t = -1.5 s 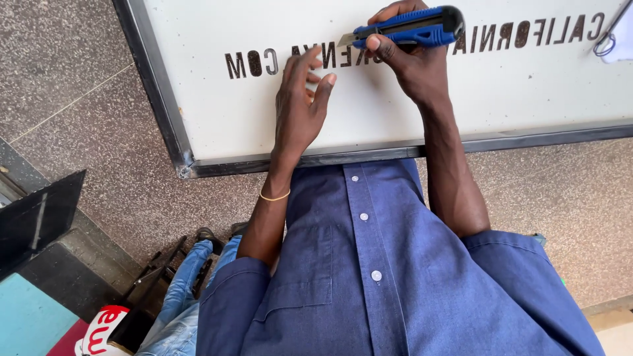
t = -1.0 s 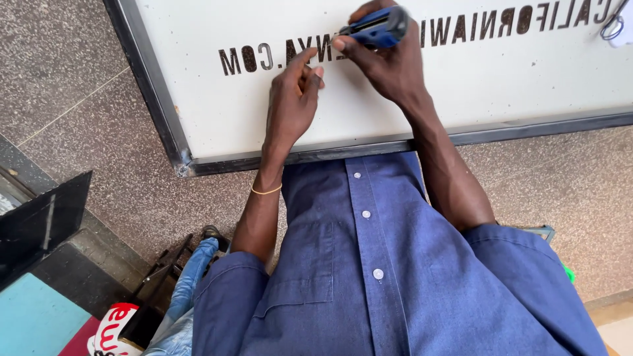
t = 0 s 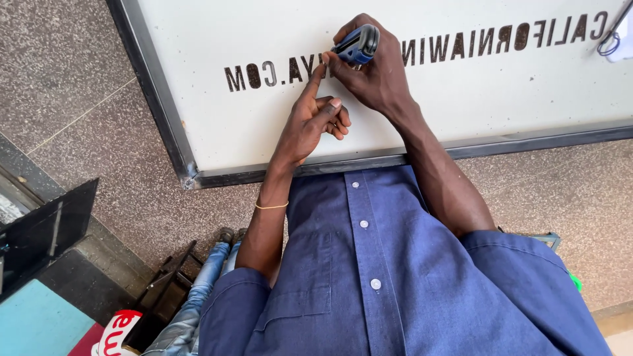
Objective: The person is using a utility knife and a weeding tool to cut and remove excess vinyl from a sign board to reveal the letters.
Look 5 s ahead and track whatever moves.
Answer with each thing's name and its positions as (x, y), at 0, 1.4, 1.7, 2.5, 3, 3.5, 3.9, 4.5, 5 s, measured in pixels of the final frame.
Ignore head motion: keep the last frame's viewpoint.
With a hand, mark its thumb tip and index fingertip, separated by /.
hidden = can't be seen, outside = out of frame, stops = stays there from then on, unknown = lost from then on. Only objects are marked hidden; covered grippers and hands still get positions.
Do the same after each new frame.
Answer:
blue and black utility knife: (356, 45) (403, 47) (394, 58) (390, 52) (387, 53) (383, 56) (380, 60) (374, 66) (372, 68)
left hand: (339, 100)/(325, 61) (345, 90)/(334, 59) (344, 73)/(337, 50) (331, 65)/(342, 47) (336, 63)/(343, 47) (336, 62)/(342, 49) (335, 61)/(343, 52) (331, 65)/(342, 54) (336, 62)/(346, 54)
right hand: (325, 53)/(339, 46) (367, 54)/(379, 32) (356, 58)/(383, 47) (358, 52)/(367, 46) (359, 56)/(364, 47) (358, 57)/(360, 45) (353, 61)/(357, 47) (350, 66)/(354, 50) (351, 69)/(355, 50)

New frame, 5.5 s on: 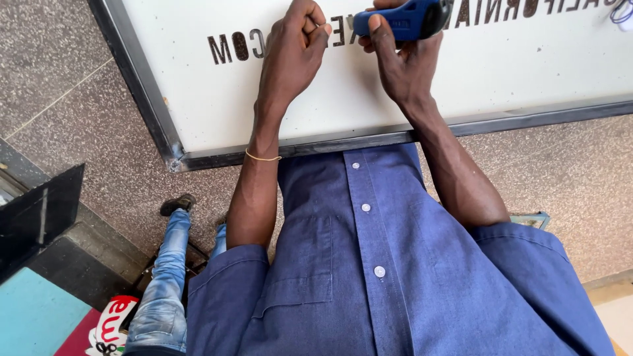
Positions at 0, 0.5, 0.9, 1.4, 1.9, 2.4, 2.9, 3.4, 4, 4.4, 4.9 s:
blue and black utility knife: (401, 21) (386, 18) (383, 22) (373, 30) (368, 40) (363, 44) (373, 40) (389, 28) (381, 28) (392, 19) (382, 38)
left hand: (327, 26)/(320, 31) (324, 28)/(332, 18) (324, 30)/(335, 19) (323, 33)/(334, 21) (324, 32)/(336, 22) (332, 27)/(336, 23) (335, 27)/(339, 23) (328, 11)/(312, 18) (320, 39)/(334, 39) (326, 37)/(324, 25) (319, 35)/(320, 27)
right hand: (374, 18)/(377, 9) (358, 24)/(363, 11) (352, 24)/(357, 14) (348, 32)/(355, 16) (343, 38)/(351, 17) (339, 39)/(346, 20) (347, 35)/(354, 17) (356, 28)/(371, 19) (357, 22)/(361, 35) (386, 18)/(376, 19) (349, 43)/(364, 12)

